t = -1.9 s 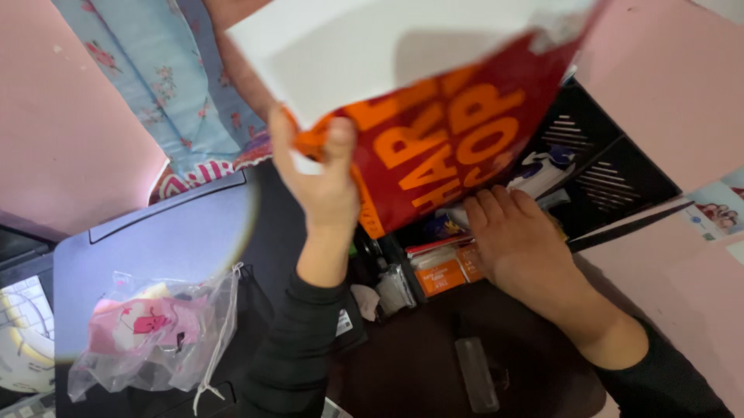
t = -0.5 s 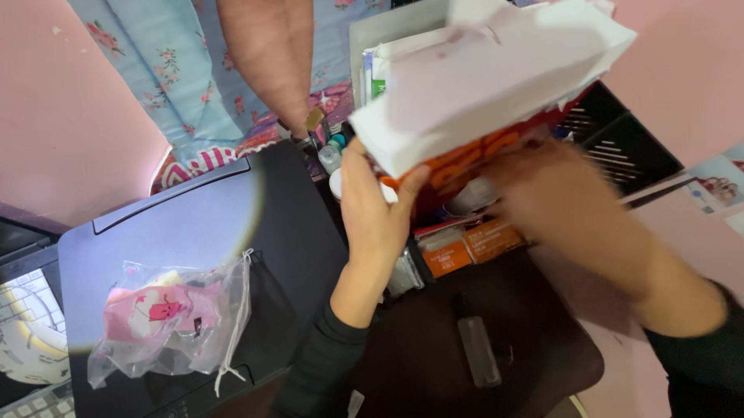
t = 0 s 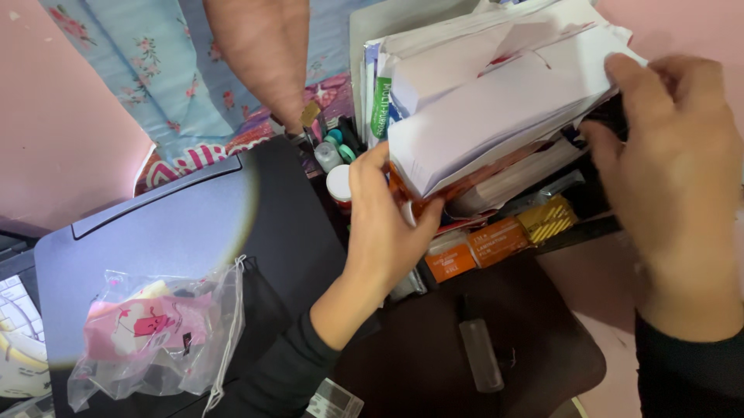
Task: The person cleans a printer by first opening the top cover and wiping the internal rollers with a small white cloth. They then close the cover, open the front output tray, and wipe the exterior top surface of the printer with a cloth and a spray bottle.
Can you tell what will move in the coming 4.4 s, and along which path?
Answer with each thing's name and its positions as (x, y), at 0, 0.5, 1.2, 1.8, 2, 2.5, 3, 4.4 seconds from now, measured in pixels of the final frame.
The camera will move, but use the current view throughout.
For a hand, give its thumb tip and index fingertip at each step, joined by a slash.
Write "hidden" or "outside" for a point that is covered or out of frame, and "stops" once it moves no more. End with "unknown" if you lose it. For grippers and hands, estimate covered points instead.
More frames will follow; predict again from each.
paper ream in red-orange wrapper: (506, 122) (512, 129) (489, 113) (491, 111) (460, 118) stops
left hand: (436, 200)/(393, 145) (440, 201)/(412, 148) (430, 171)/(400, 123) (441, 180)/(391, 121) (458, 225)/(473, 199) (517, 214)/(531, 190) (601, 179)/(598, 161) (669, 154)/(686, 126)
right hand: (594, 125)/(628, 57) (601, 112)/(603, 67) (593, 76)/(586, 38) (596, 102)/(602, 45) (694, 153)/(704, 111) (512, 241)/(592, 195) (503, 240)/(574, 204) (496, 243)/(531, 220)

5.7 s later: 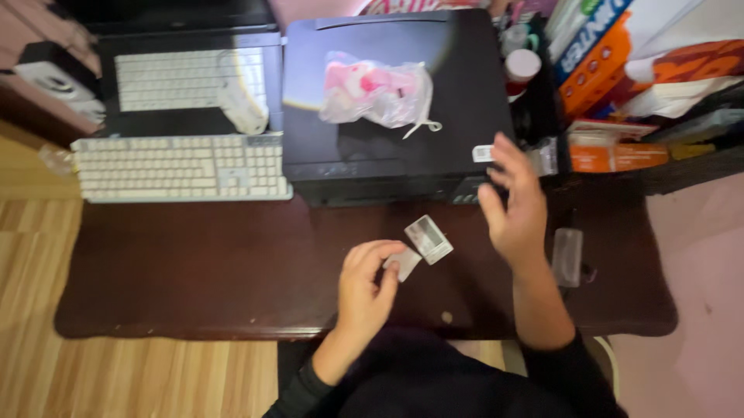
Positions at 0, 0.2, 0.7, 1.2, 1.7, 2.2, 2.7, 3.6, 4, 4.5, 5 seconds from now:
clear drawstring bag with pink item: (374, 92) (374, 92) (339, 149) (284, 267) (239, 252) (231, 243) stops
small white paper square: (405, 264) (405, 264) (405, 264) (405, 264) (405, 264) (405, 264) (410, 277) (403, 277) (436, 271) (459, 267) (436, 247)
small clear labelled plastic case: (428, 239) (428, 239) (428, 239) (428, 239) (428, 239) (428, 239) (428, 239) (435, 265) (529, 238) (530, 174) (536, 179)
left hand: (393, 264)/(399, 250) (382, 294)/(386, 281) (309, 298)/(268, 262) (262, 289)/(241, 259) (238, 275)/(174, 276) (341, 303)/(331, 276) (411, 291)/(409, 249) (409, 276)/(407, 271) (441, 258)/(443, 253) (466, 256)/(470, 250) (449, 248)/(449, 243)
right hand: (482, 188)/(493, 152) (437, 153)/(440, 115) (390, 221)/(383, 187) (388, 307)/(381, 289) (453, 335)/(462, 316) (450, 344)/(453, 336) (516, 359)/(518, 352) (434, 281)/(448, 259) (544, 256)/(542, 236) (547, 161)/(542, 153) (530, 171)/(531, 171)

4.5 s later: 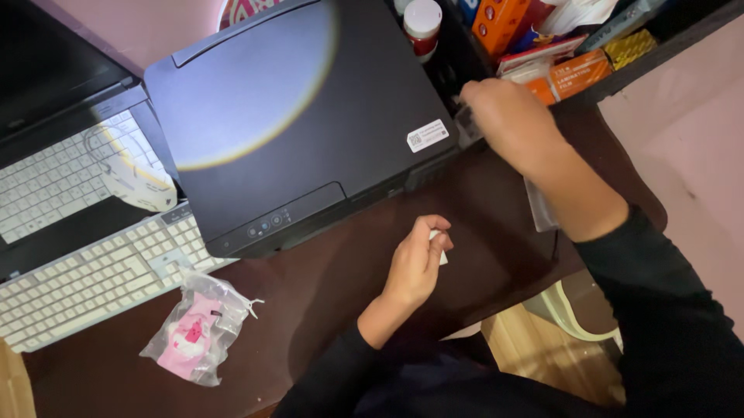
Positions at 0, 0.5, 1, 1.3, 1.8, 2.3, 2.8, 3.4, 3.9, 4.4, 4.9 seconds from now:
small white paper square: (439, 246) (410, 236) (413, 242) (425, 247) (465, 269) (558, 322) (610, 339) (597, 335) (607, 342) hidden hidden
small beige tissue scrap: hidden hidden hidden (462, 119) (497, 269) (557, 320) (609, 338) (596, 335) (606, 342) hidden hidden
left hand: (442, 233)/(443, 224) (422, 233)/(420, 227) (427, 245)/(423, 227) (419, 253)/(416, 214) (460, 267)/(448, 237) (527, 338)/(534, 305) (565, 371)/(578, 356) (590, 375)/(601, 363) (594, 357)/(603, 344) (442, 323)/(445, 313) (267, 292)/(243, 274)
right hand: (479, 106)/(470, 99) (466, 120)/(467, 120) (458, 160)/(455, 152) (483, 160)/(466, 138) (509, 271)/(516, 252) (562, 328)/(574, 326) (609, 351)/(602, 337) (592, 351)/(588, 346) (625, 346)/(614, 335) (605, 303)/(598, 289) (464, 205)/(478, 171)

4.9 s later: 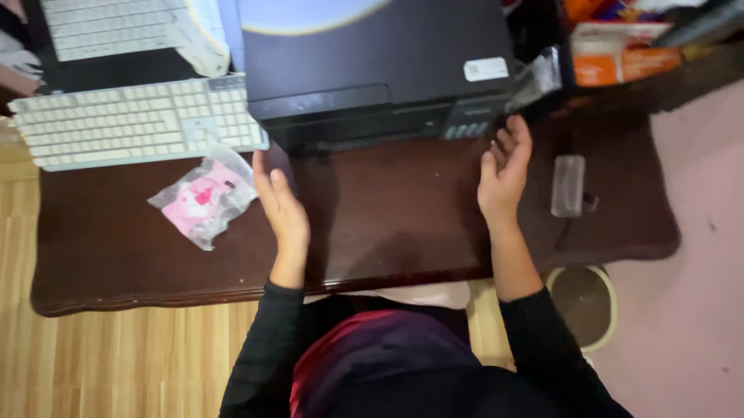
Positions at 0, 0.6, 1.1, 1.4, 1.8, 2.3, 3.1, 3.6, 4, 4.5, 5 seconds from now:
small black cleaning brush: (563, 235) (563, 235) (563, 235) (563, 235) (563, 235) (563, 235) (563, 235) (571, 183) (581, 119) (370, 58) (346, 30)
left hand: (277, 173)/(259, 152) (305, 170)/(257, 137) (307, 178)/(259, 147) (309, 203)/(262, 174) (311, 254)/(270, 221) (301, 291)/(260, 261) (229, 245)/(217, 225) (235, 227)/(211, 196) (242, 228)/(212, 198) (236, 224)/(200, 188) (253, 75)/(241, 44)
right hand: (490, 153)/(516, 119) (463, 137)/(496, 102) (467, 150)/(489, 116) (471, 175)/(488, 145) (478, 216)/(496, 188) (476, 265)/(501, 227) (593, 216)/(608, 206) (573, 212)/(592, 199) (602, 141)/(600, 135) (390, 43)/(401, 44) (367, 13)/(359, 6)

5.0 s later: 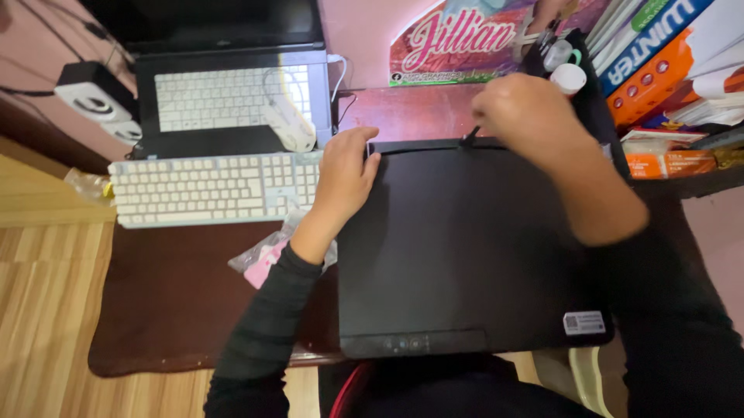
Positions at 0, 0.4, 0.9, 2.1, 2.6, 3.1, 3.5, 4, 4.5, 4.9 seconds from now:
printer's black rear paper-feed flap: (436, 145) (449, 149) (447, 126) (435, 89) stops
small black cleaning brush: (474, 134) (505, 115) (525, 105) (402, 117) (444, 129) (463, 106) (468, 124) (474, 111) (436, 128) (460, 141)
left hand: (377, 155)/(375, 131) (398, 154)/(395, 149) (397, 135)/(394, 121) (350, 134)/(356, 116) (352, 133)/(362, 120) (357, 134)/(367, 123) stops
right hand: (486, 119)/(480, 113) (516, 116)/(521, 104) (545, 102)/(545, 106) (410, 110)/(406, 113) (448, 122)/(448, 122) (478, 111)/(475, 107) (476, 117)/(473, 120) (491, 98)/(484, 107) (454, 121)/(449, 123) (465, 136)/(466, 138)

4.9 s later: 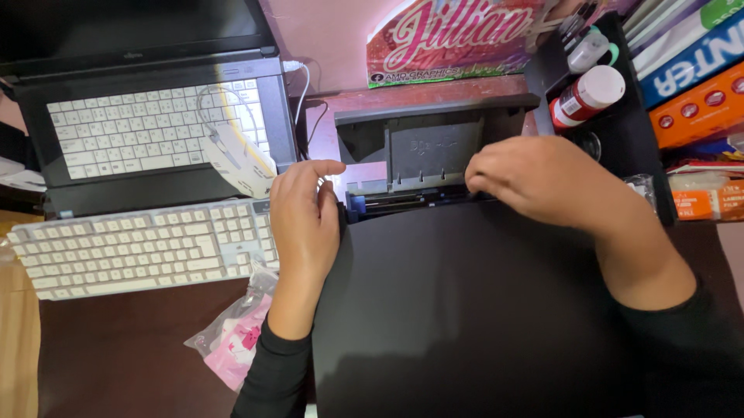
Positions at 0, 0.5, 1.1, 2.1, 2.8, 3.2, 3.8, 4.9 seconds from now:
small black cleaning brush: (470, 192) (457, 187) (375, 179) (387, 180) (443, 153) (383, 138) (400, 180) (358, 155)
left hand: (324, 187)/(339, 172) (322, 189)/(337, 172) (319, 190)/(335, 172) (320, 188)/(334, 171) (319, 188)/(334, 172) (319, 188)/(334, 172) (318, 190)/(333, 174) (314, 188)/(317, 165)
right hand: (477, 184)/(477, 182) (465, 182)/(466, 177) (376, 171)/(371, 164) (386, 181)/(391, 168) (449, 139)/(446, 134) (413, 145)/(409, 138) (401, 168)/(399, 162) (381, 159)/(376, 155)

